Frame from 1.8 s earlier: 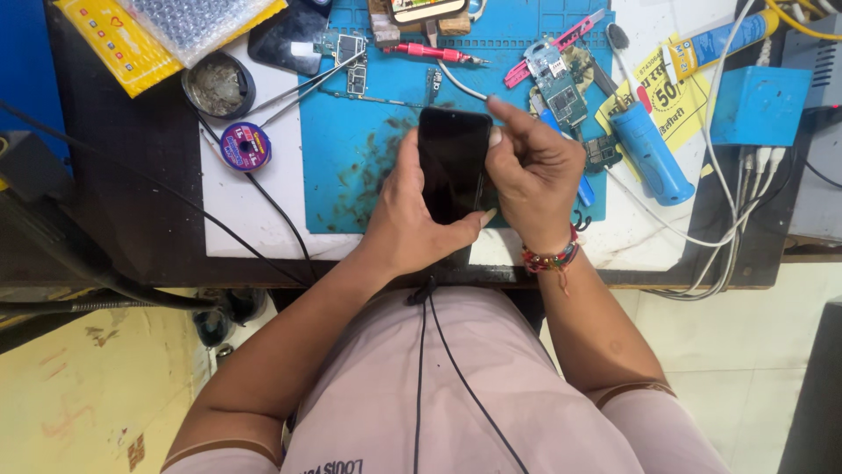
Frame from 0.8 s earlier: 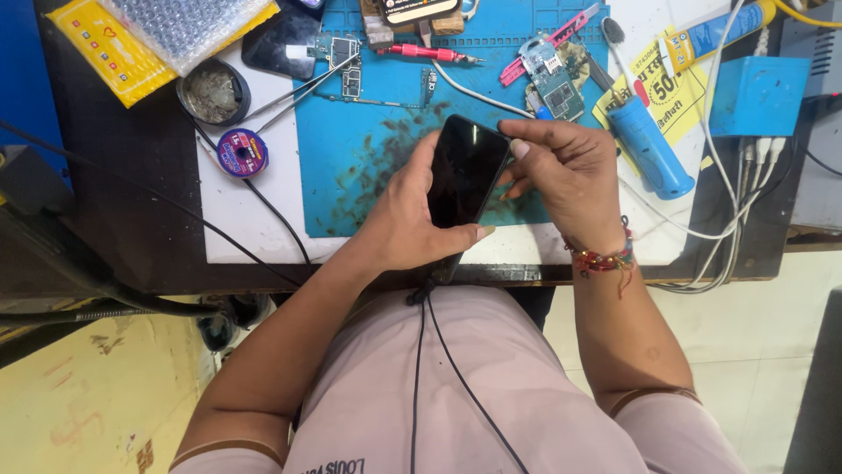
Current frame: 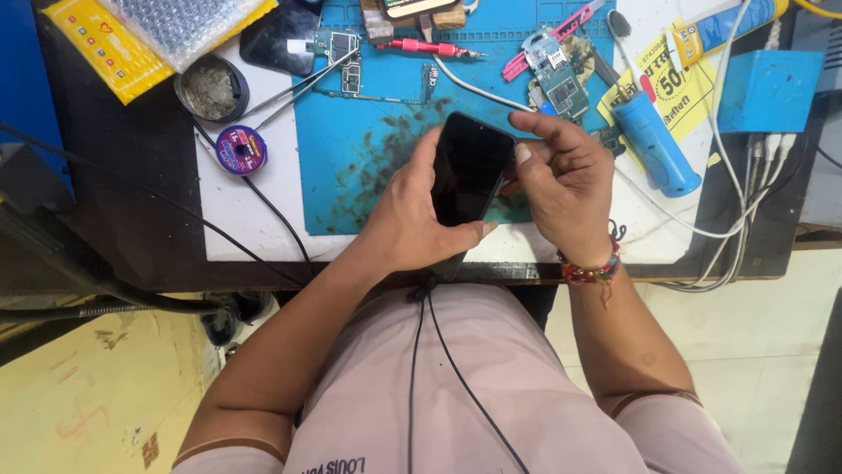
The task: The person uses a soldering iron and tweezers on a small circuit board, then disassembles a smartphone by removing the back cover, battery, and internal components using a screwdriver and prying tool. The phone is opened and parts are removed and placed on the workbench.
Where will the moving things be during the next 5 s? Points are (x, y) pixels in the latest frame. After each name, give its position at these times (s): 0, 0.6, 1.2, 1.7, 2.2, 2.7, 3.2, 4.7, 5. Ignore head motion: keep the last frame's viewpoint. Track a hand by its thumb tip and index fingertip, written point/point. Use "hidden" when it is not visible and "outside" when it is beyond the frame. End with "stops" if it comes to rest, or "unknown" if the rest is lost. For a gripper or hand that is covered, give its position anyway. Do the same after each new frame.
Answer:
black smartphone body: (467, 178) (469, 184) (455, 241) (461, 267) (459, 280) (435, 168) (407, 177) hidden hidden
grey phone back cover: hidden hidden (467, 247) (471, 276) (478, 288) (460, 168) (445, 174) (433, 214) (433, 217)
left hand: (485, 231)/(453, 123) (483, 234)/(448, 123) (461, 274)/(476, 183) (470, 303)/(492, 209) (469, 316)/(489, 225) (465, 182)/(439, 119) (412, 167)/(412, 101) (354, 161)/(421, 120) (365, 161)/(416, 115)
right hand: (524, 151)/(516, 121) (526, 144)/(528, 118) (501, 199)/(534, 174) (521, 231)/(537, 221) (529, 254)/(544, 233) (482, 207)/(487, 155) (459, 234)/(463, 178) (476, 176)/(478, 142) (479, 149)/(467, 136)

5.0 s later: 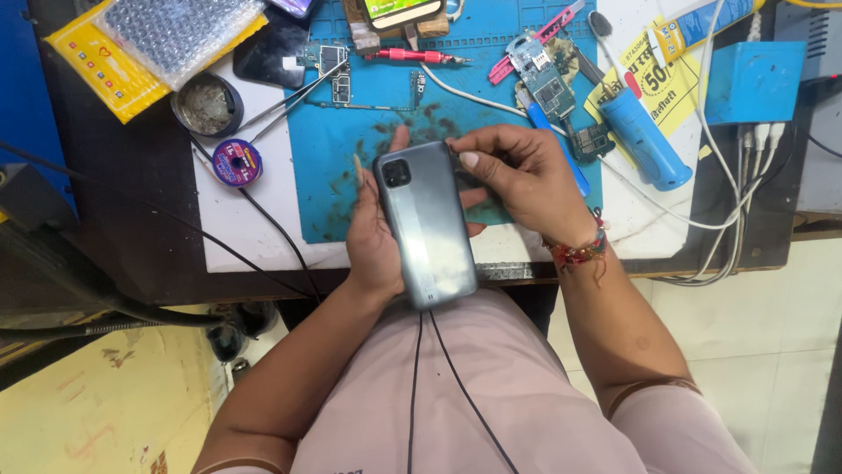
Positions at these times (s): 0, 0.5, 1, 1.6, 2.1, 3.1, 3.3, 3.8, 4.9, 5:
black smartphone body: hidden hidden (410, 200) (433, 186) (450, 181) (456, 179) (451, 177) (454, 180) (443, 198) (444, 200)
grey phone back cover: (426, 225) (412, 222) (485, 121) (563, 13) stops
red precision screwdriver: (417, 55) (417, 55) (417, 55) (417, 55) (417, 55) (492, 97) (493, 123) (455, 144) (404, 157) (408, 163)
small black SIM tray: (451, 149) (525, 57) (510, 32) stops
left hand: (355, 174)/(405, 128) (345, 173)/(416, 142) (347, 161)/(402, 131) (360, 174)/(391, 125) (387, 194)/(369, 159) (382, 191)/(370, 154) (383, 190)/(369, 153) (386, 194)/(370, 153) (425, 237)/(368, 148) (429, 242)/(371, 148)
right hand: (465, 158)/(453, 146) (509, 55)/(513, 31) (519, 150)/(527, 121) (453, 235)/(453, 174) (468, 193)/(472, 166) (478, 107)/(484, 95) (472, 135)/(519, 90) (448, 155)/(479, 115) (414, 163)/(402, 144) (412, 159)/(402, 136)

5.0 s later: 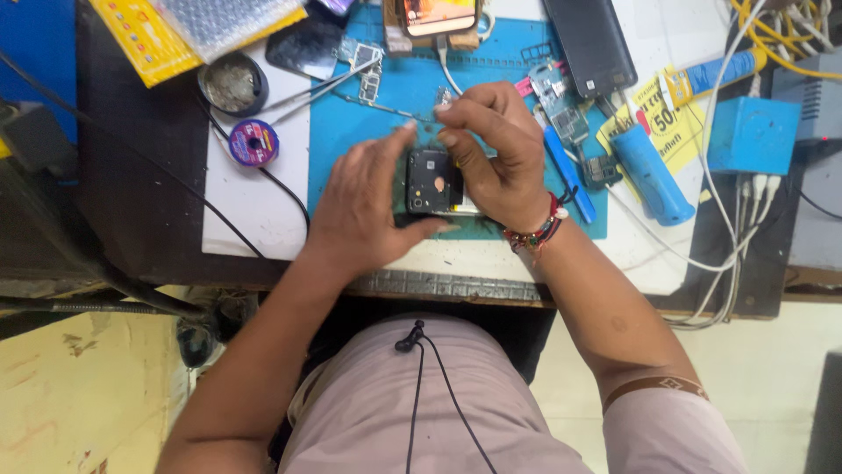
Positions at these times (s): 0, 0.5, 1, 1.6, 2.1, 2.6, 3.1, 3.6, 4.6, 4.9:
black smartphone body: (470, 183) (469, 175) (474, 167) (480, 157) (469, 165) (467, 164) (472, 162) (473, 163) stops
red precision screwdriver: (449, 129) (454, 118) (463, 110) (467, 107) (471, 101) (453, 119) (448, 113) (445, 117) (438, 105) (424, 99)
black cable: (283, 190) (283, 190) (283, 190) (283, 190) (283, 190) (283, 190) (283, 190) (283, 190) (240, 164) (212, 169)
left hand: (446, 228)/(405, 119) (438, 224)/(412, 117) (441, 218)/(410, 111) (440, 215)/(421, 129) (433, 218)/(416, 121) (421, 176)/(412, 159) (423, 177)/(414, 163) (423, 177)/(414, 165) (348, 185)/(335, 185) (338, 168)/(330, 180)
right hand: (447, 132)/(442, 106) (464, 127)/(451, 99) (472, 123)/(458, 98) (472, 124)/(462, 96) (479, 123)/(478, 81) (468, 133)/(485, 91) (461, 127)/(471, 91) (435, 133)/(447, 109) (436, 110)/(426, 77) (428, 118)/(412, 87)

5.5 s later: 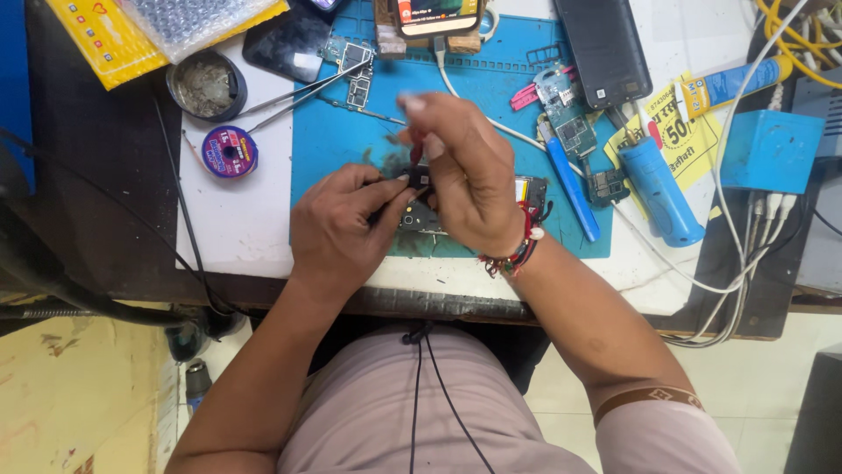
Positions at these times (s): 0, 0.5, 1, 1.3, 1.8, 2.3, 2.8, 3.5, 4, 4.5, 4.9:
red precision screwdriver: (417, 142) (445, 127) (422, 151) (395, 177) (400, 156) (406, 157) (406, 167) (454, 136) (427, 173) (402, 190) (439, 197)
left hand: (412, 195)/(404, 182) (403, 185)/(400, 169) (372, 164)/(362, 171) (361, 162)/(359, 153) (355, 161)/(354, 158) (407, 207)/(404, 197) (409, 212)/(404, 203) (402, 191)/(401, 176) (386, 179)/(382, 169) (379, 154)/(378, 146) (576, 69)/(549, 52)
right hand: (425, 141)/(412, 107) (460, 132)/(480, 86) (428, 149)/(431, 119) (396, 191)/(384, 181) (409, 163)/(391, 140) (421, 165)/(400, 144) (418, 159)/(400, 130) (475, 142)/(499, 100) (440, 163)/(435, 140) (412, 207)/(404, 198) (416, 219)/(415, 211)

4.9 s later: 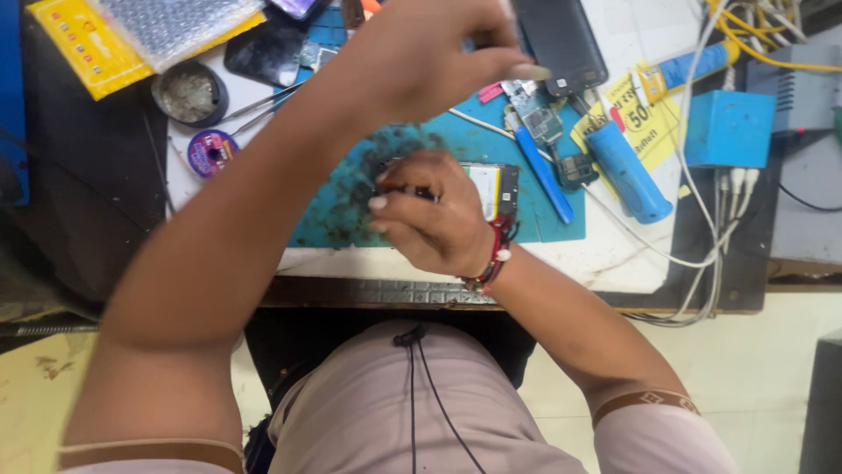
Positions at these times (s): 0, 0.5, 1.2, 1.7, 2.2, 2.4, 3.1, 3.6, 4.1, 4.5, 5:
black smartphone body: (450, 192) (450, 192) (440, 198) stops
red precision screwdriver: (401, 192) (413, 194) (387, 190) (413, 165) (395, 171) (377, 191) (364, 185) (360, 179) (370, 173) (439, 189) (407, 205)
left hand: (518, 72)/(495, 59) (455, 13)/(478, 11) (405, 249)/(359, 148) (396, 226)/(367, 172) (347, 186)/(341, 198) (348, 187)/(342, 191) (368, 222)/(340, 155) (390, 240)/(346, 150) (390, 238)/(351, 154) (347, 185)/(343, 176) (354, 190)/(347, 161)
right hand: (383, 215)/(377, 205) (397, 209)/(384, 197) (396, 185)/(384, 165) (424, 169)/(432, 134) (402, 180)/(404, 149) (378, 202)/(375, 183) (371, 191)/(356, 173) (371, 189)/(351, 170) (385, 181)/(371, 153) (448, 199)/(465, 163) (418, 216)/(426, 189)

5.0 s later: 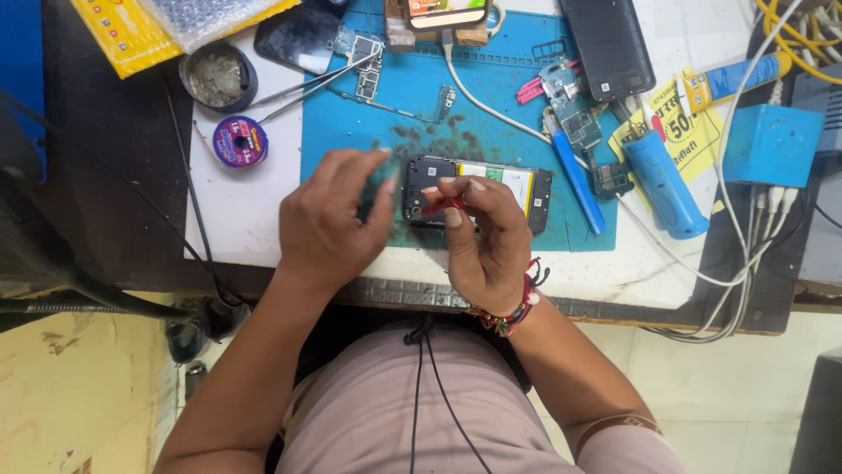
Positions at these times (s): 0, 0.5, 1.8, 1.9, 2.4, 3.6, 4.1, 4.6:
red precision screwdriver: (445, 203) (404, 216) (410, 205) (412, 202) (422, 194) (438, 215) (435, 205) (443, 213)
left hand: (385, 184)/(381, 152) (395, 198)/(394, 169) (397, 198)/(391, 171) (398, 195)/(391, 171) (396, 189)/(390, 167) (416, 238)/(419, 165) stops
right hand: (453, 215)/(468, 188) (395, 233)/(392, 222) (420, 213)/(417, 189) (422, 211)/(416, 189) (430, 206)/(438, 179) (438, 230)/(437, 221) (449, 218)/(442, 200) (445, 220)/(445, 201)

